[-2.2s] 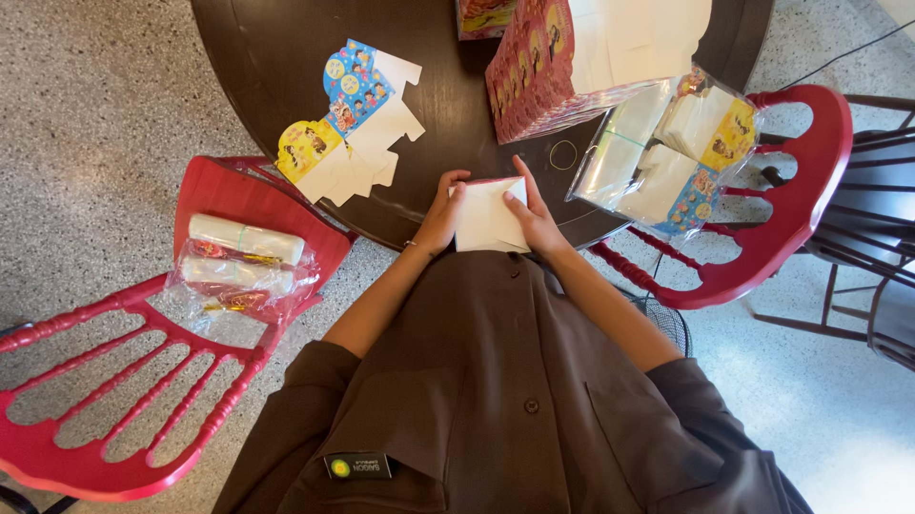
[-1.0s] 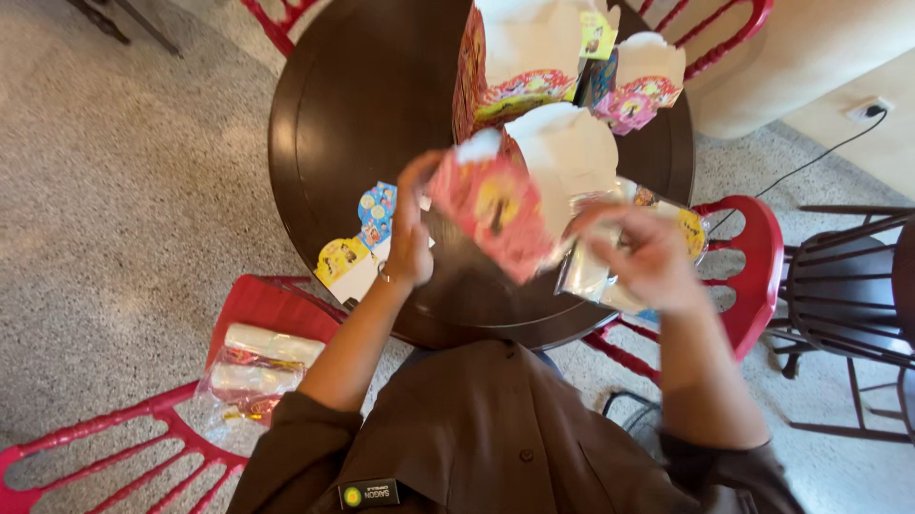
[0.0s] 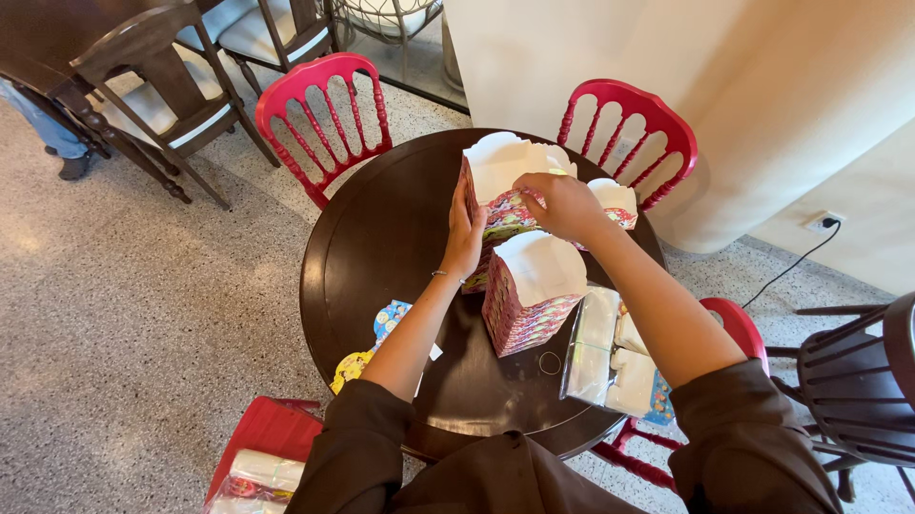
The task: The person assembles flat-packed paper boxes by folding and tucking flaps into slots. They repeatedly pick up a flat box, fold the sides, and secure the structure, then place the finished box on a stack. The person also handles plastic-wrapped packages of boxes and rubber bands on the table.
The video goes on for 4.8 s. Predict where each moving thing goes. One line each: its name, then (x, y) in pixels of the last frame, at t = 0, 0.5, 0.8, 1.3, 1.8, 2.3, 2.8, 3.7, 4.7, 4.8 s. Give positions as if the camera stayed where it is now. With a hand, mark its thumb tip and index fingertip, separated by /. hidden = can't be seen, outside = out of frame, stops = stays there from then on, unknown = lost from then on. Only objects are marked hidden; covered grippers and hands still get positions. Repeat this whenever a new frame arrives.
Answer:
colorful printed paper box: (506, 176) (523, 186) hidden hidden hidden hidden hidden hidden hidden hidden
colorful printed paper box: (380, 343) (380, 343) (380, 343) (382, 334) (368, 319) (412, 326) (422, 349) (432, 345) (456, 390) (455, 377)
left hand: (483, 207)/(462, 178) (421, 283)/(406, 264) (415, 388)/(386, 357) (413, 402)/(391, 363) (395, 380)/(397, 371) (427, 394)/(443, 384) (451, 377)/(438, 348) (464, 382)/(446, 357) (440, 445)/(437, 440) (439, 432)/(430, 434)
right hand: (522, 199)/(516, 189) (562, 221)/(564, 192) (476, 377)/(469, 372) (462, 405)/(456, 402) (453, 360)/(453, 357) (470, 377)/(467, 369) (489, 396)/(479, 401) (469, 398)/(481, 344) (538, 428)/(553, 436) (534, 416)/(531, 413)

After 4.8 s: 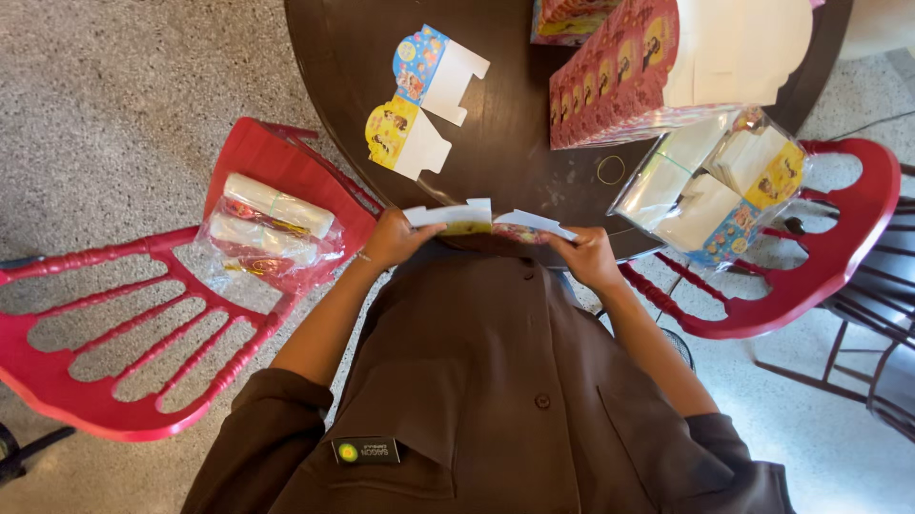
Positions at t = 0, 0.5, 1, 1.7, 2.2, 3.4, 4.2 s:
colorful printed paper box: (489, 224) (504, 205) (500, 221) (507, 215) (508, 215) (512, 206) (507, 205)
left hand: (439, 230)/(429, 228) (482, 193)/(471, 152) (470, 231)/(476, 206) (492, 192)/(490, 181) (477, 182)/(472, 151) (504, 222)/(479, 171) (495, 208)/(468, 165)
right hand: (549, 240)/(546, 234) (563, 217)/(552, 208) (542, 219)/(532, 210) (519, 189)/(521, 179) (539, 185)/(544, 168) (519, 221)/(551, 233) (502, 239)/(537, 225)

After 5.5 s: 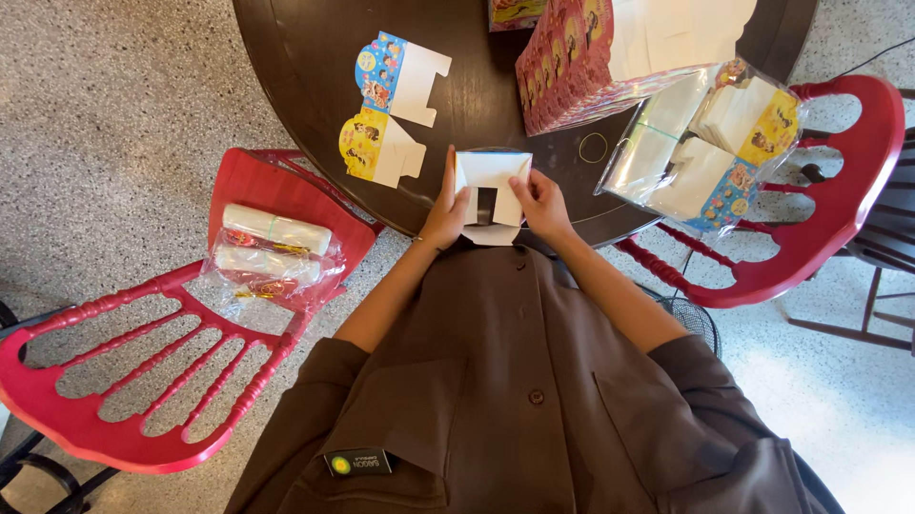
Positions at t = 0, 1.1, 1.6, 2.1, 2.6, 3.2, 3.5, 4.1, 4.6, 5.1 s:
left hand: (467, 187)/(448, 148) (463, 193)/(437, 191) (482, 192)/(477, 151) (467, 183)/(471, 167) (467, 184)/(470, 166) (467, 184)/(470, 168) (466, 185)/(468, 170) (472, 175)/(475, 167) (458, 187)/(471, 162) (462, 180)/(449, 155)
right hand: (513, 179)/(513, 186) (516, 208)/(514, 199) (504, 195)/(517, 186) (514, 191)/(524, 180) (515, 180)/(522, 181) (510, 187)/(511, 185) (511, 192)/(507, 184) (516, 184)/(515, 154) (496, 186)/(500, 143) (501, 183)/(511, 142)

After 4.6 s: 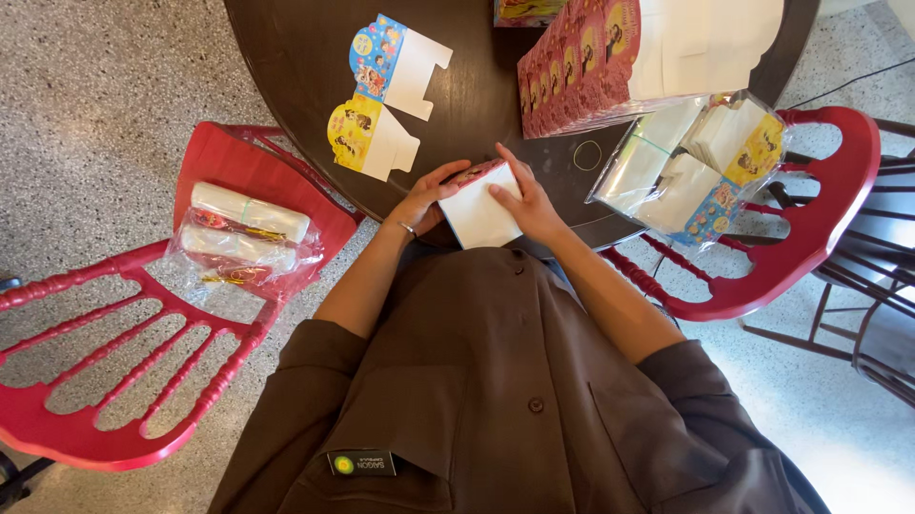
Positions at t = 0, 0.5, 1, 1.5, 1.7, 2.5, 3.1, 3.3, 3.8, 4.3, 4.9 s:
colorful printed paper box: (479, 204) (477, 198) (515, 125) outside outside outside outside outside outside hidden hidden
colorful printed paper box: (387, 100) (387, 100) (387, 100) (387, 100) (387, 100) (387, 100) (387, 100) (387, 100) (387, 100) (397, 80) (399, 99)
left hand: (455, 188)/(468, 163) (458, 181)/(446, 155) (436, 114)/(451, 7) outside outside outside outside outside (410, 141)/(364, 91) (409, 150)/(368, 95) (362, 142)/(362, 122)
right hand: (494, 190)/(501, 147) (500, 189)/(512, 147) (586, 169)/(588, 133) outside outside outside outside outside (492, 186)/(481, 181) (493, 185)/(484, 179) (504, 145)/(515, 122)

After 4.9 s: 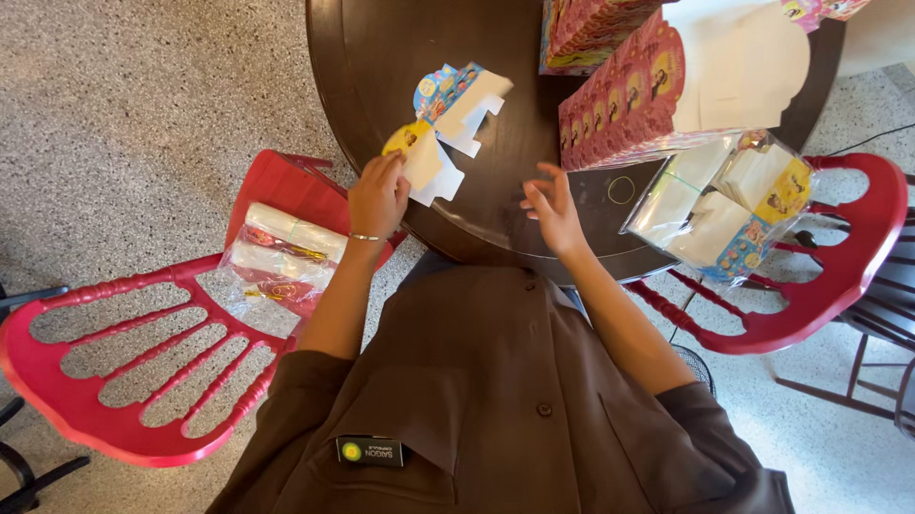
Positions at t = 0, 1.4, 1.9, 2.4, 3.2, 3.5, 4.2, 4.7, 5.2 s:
colorful printed paper box: (446, 140) (494, 263) (508, 245) (525, 217) (514, 220) (509, 218) (511, 223) (514, 221) (509, 215)
left hand: (401, 177)/(402, 160) (442, 287)/(459, 257) (471, 270)/(474, 238) (489, 210)/(484, 189) (473, 215)/(494, 191) (496, 224)/(486, 192) (499, 191)/(497, 184) (482, 233)/(473, 199) (488, 229)/(472, 178)
right hand: (530, 186)/(541, 166) (550, 278)/(544, 241) (558, 242)/(564, 236) (571, 232)/(577, 222) (539, 229)/(541, 211) (535, 223)/(527, 213) (534, 195)/(538, 188) (527, 248)/(554, 240) (527, 233)/(544, 230)

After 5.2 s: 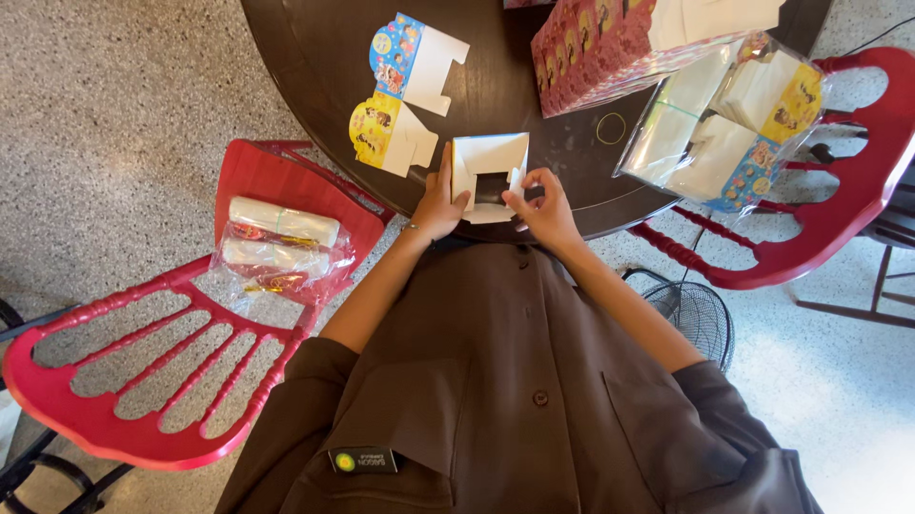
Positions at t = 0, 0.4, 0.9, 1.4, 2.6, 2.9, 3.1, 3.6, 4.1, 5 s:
colorful printed paper box: (488, 177) (490, 178) (489, 175) (490, 174) (487, 190) (487, 193) (485, 191) (478, 202) (477, 209) (497, 205)
left hand: (469, 193)/(444, 141) (466, 174)/(443, 141) (464, 169)/(445, 136) (472, 172)/(445, 129) (469, 176)/(456, 163) (476, 174)/(474, 147) (472, 167)/(471, 144) (466, 166)/(468, 160) (461, 188)/(469, 172) (465, 183)/(477, 172)
right hand: (507, 195)/(526, 189) (514, 182)/(528, 201) (514, 172)/(530, 195) (518, 167)/(535, 188) (523, 200)/(527, 201) (511, 197)/(523, 194) (504, 194)/(519, 184) (495, 197)/(498, 187) (493, 200)/(493, 193) (517, 179)/(513, 147)

